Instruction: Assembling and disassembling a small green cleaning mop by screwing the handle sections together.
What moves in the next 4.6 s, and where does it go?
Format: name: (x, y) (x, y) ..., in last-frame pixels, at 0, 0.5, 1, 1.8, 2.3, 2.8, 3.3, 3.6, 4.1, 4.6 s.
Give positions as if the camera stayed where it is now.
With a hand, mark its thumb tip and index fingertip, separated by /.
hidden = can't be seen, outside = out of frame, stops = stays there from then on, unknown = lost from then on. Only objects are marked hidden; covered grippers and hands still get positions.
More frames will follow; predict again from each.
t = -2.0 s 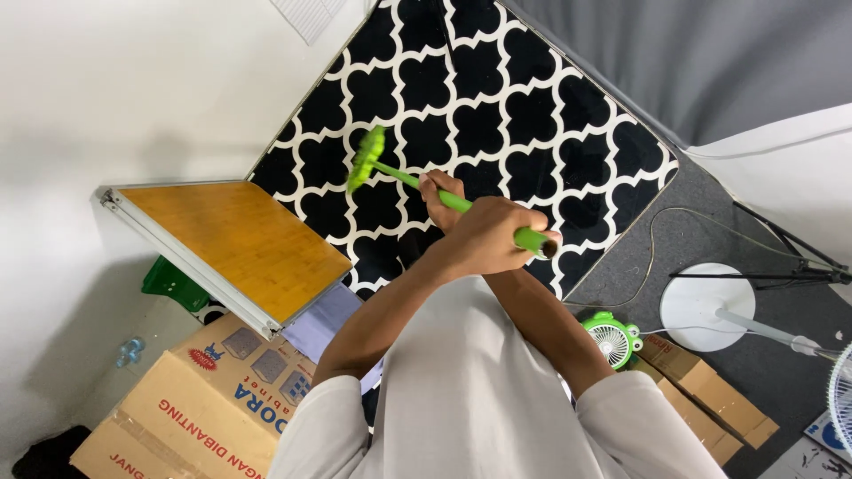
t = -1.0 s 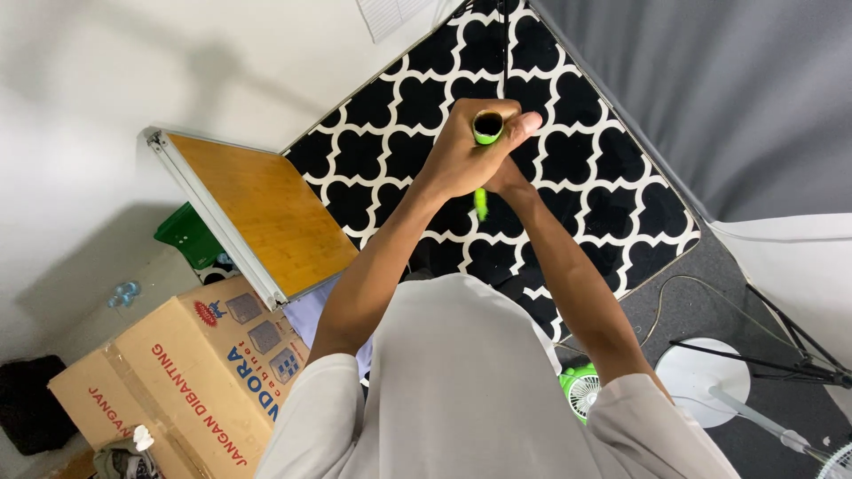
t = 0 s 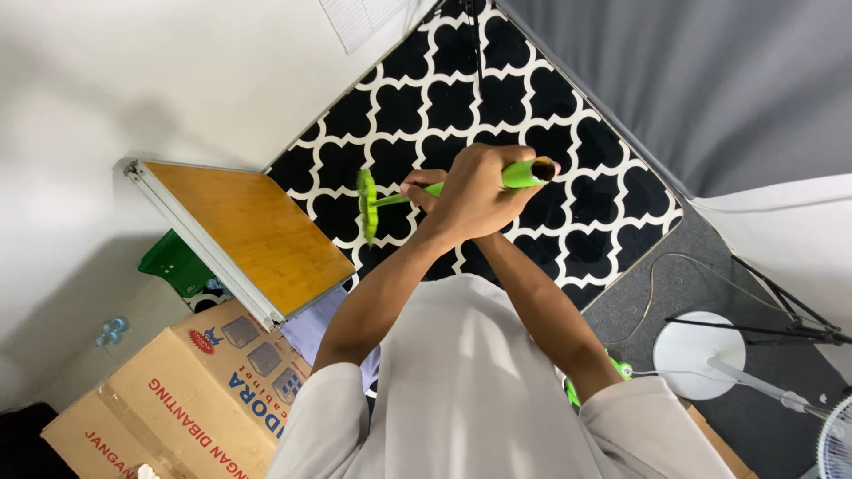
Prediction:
green long-handled mop/broom: (437, 190) (556, 192) (508, 187) (503, 220) (542, 234) (480, 246) (590, 225) (539, 216) (541, 229) (554, 211)
left hand: (544, 178)/(521, 180) (579, 175)/(569, 175) (623, 194)/(606, 201) (584, 235)/(559, 242) (586, 213)/(540, 230) (625, 293)/(598, 287) (624, 223)/(597, 237) (621, 233)/(592, 240) (595, 217)/(560, 232) (618, 233)/(585, 247)
right hand: (405, 190)/(406, 190) (533, 197)/(538, 192) (500, 183)/(490, 190) (493, 214)/(498, 198) (518, 220)/(520, 216) (455, 221)/(453, 237) (556, 216)/(562, 217) (525, 212)/(518, 207) (523, 205)/(522, 219) (540, 204)/(529, 201)

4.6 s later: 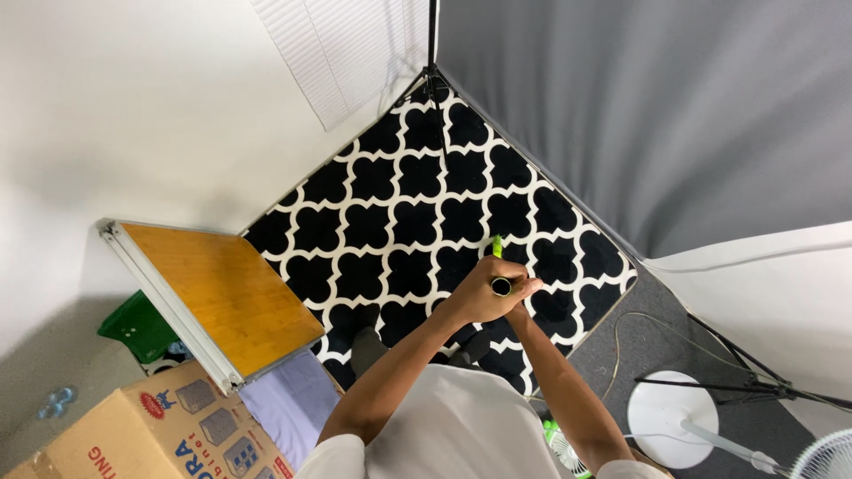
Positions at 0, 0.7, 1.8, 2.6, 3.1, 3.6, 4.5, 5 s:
green long-handled mop/broom: (499, 271) (485, 269) (485, 269) (441, 276) (506, 277) (433, 279) (451, 279) (413, 272)
left hand: (540, 287)/(517, 300) (499, 246)/(480, 267) (506, 269)/(484, 278) (486, 263)/(450, 277) (522, 263)/(504, 276) (514, 298)/(489, 303) (466, 270)/(448, 281) (430, 289)/(419, 268)
right hand: (493, 267)/(484, 264) (475, 262)/(480, 260) (472, 263)/(476, 269) (429, 270)/(432, 265) (485, 267)/(491, 267) (420, 270)/(424, 273) (533, 252)/(467, 290) (531, 251)/(478, 274)

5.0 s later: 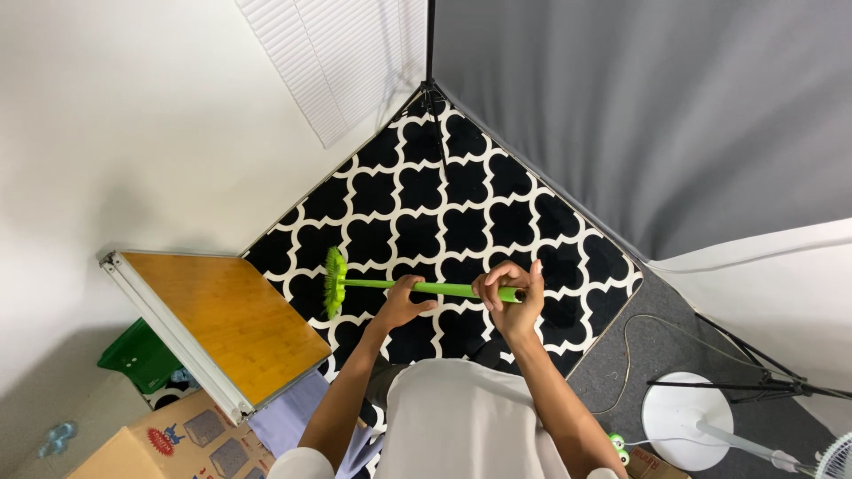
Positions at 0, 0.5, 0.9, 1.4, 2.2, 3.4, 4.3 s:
green long-handled mop/broom: (421, 287) (517, 295) (521, 308) (413, 290) (533, 304) (529, 297) (453, 298)
left hand: (437, 303)/(423, 281) (515, 286)/(521, 291) (533, 319)/(525, 314) (443, 303)/(431, 290) (555, 316)/(549, 304) (551, 298)/(542, 301) (472, 303)/(457, 307)
right hand: (543, 263)/(491, 289) (624, 292)/(589, 304) (645, 339)/(616, 338) (511, 283)/(491, 304) (634, 294)/(606, 324) (604, 286)/(596, 309) (565, 294)/(543, 313)

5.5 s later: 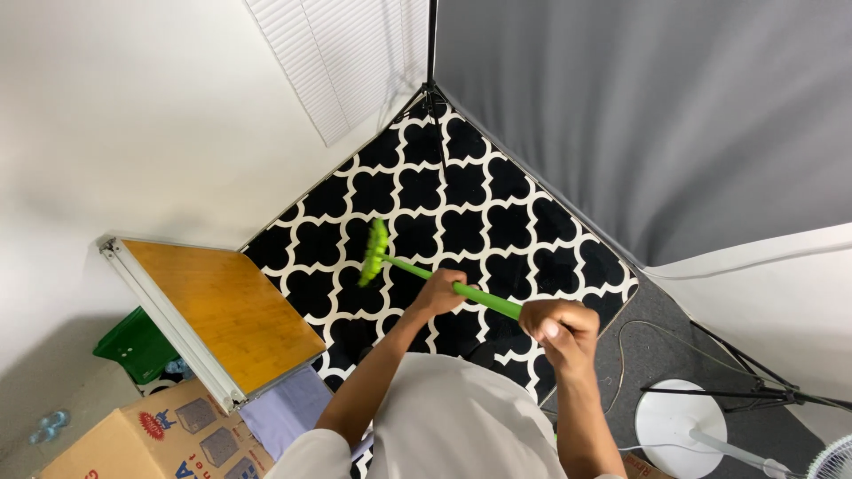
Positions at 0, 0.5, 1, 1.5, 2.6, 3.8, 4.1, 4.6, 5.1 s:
green long-handled mop/broom: (453, 286) (440, 279) (485, 287) (407, 290) (415, 298) (389, 280) (438, 277) (498, 298) (414, 292)
left hand: (478, 288)/(455, 296) (455, 285)/(446, 289) (501, 291)/(480, 296) (436, 301)/(425, 304) (439, 307)/(429, 312) (420, 285)/(401, 290) (459, 283)/(446, 288) (525, 315)/(505, 311) (425, 262)/(425, 296)
right hand: (546, 329)/(543, 344) (515, 272)/(509, 302) (619, 307)/(582, 311) (503, 283)/(499, 311) (507, 325)/(504, 350) (473, 296)/(455, 313) (491, 259)/(485, 291) (609, 310)/(594, 340) (482, 291)/(472, 324)

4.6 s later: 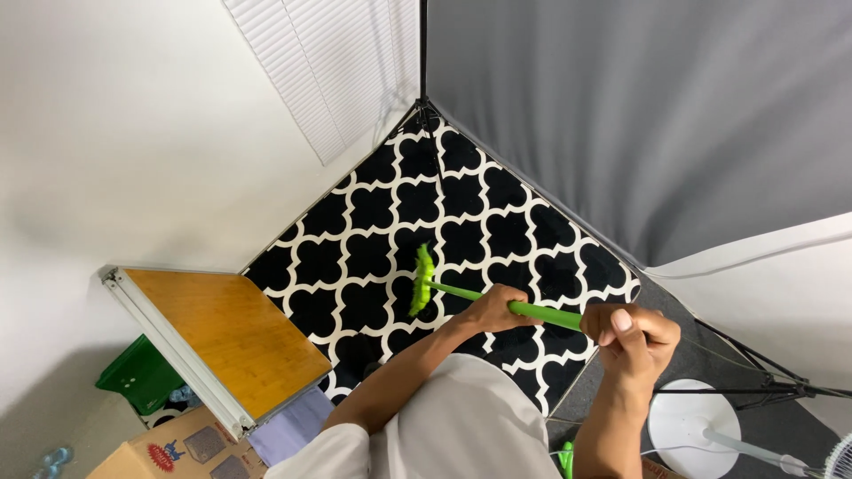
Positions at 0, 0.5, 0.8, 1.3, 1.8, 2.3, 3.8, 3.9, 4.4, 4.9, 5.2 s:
green long-handled mop/broom: (510, 306) (425, 304) (487, 312) (474, 302) (463, 293) (439, 287) (394, 294) (423, 294) (504, 307) (399, 311) (493, 311)
left hand: (536, 322)/(516, 319) (431, 274)/(433, 308) (498, 281)/(496, 317) (484, 274)/(473, 306) (469, 272)/(472, 296) (452, 260)/(442, 291) (409, 269)/(406, 271) (426, 263)/(434, 292) (513, 271)/(506, 308) (404, 277)/(408, 308) (501, 274)/(501, 312)
right hand: (625, 312)/(611, 343) (495, 300)/(487, 334) (553, 311)/(548, 348) (570, 307)/(546, 317) (537, 305)/(522, 324) (529, 272)/(518, 295) (488, 283)/(474, 312) (503, 284)/(494, 313) (591, 305)/(587, 339) (458, 304)/(470, 334) (554, 306)/(570, 342)

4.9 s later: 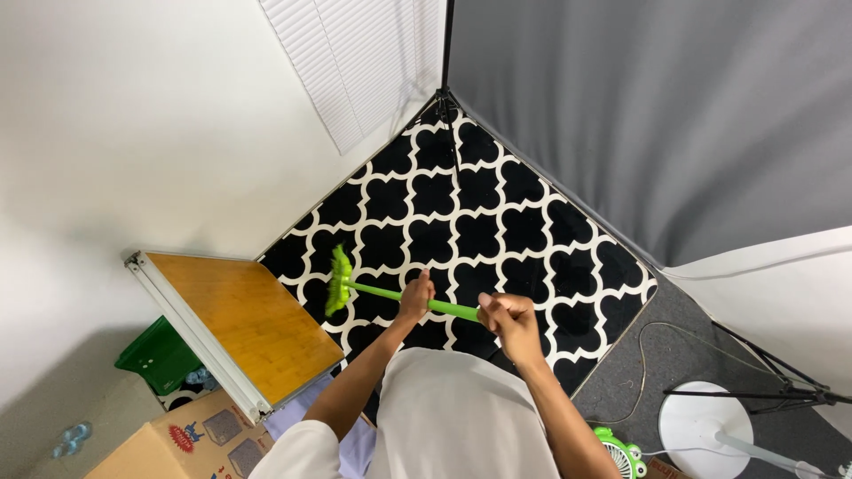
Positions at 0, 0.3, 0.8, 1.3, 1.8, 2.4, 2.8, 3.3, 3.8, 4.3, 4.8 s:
green long-handled mop/broom: (421, 302) (518, 305) (481, 317) (461, 303) (492, 312) (485, 314) (549, 313) (429, 281) (545, 302) (425, 276) (460, 274)
left hand: (424, 267)/(428, 299) (525, 268)/(522, 306) (491, 282)/(484, 315) (463, 270)/(466, 301) (496, 276)/(493, 308) (491, 281)/(494, 309) (553, 275)/(546, 308) (438, 250)/(439, 277) (554, 265)/(544, 303) (437, 240)/(436, 270) (473, 236)/(467, 266)
right hand: (485, 298)/(497, 328) (588, 304)/(603, 341) (569, 345)/(572, 374) (507, 304)/(524, 330) (576, 335)/(579, 363) (572, 303)/(579, 338) (665, 332)/(640, 355) (564, 278)/(522, 306) (645, 278)/(602, 308) (521, 258)/(503, 295) (532, 238)/(518, 276)

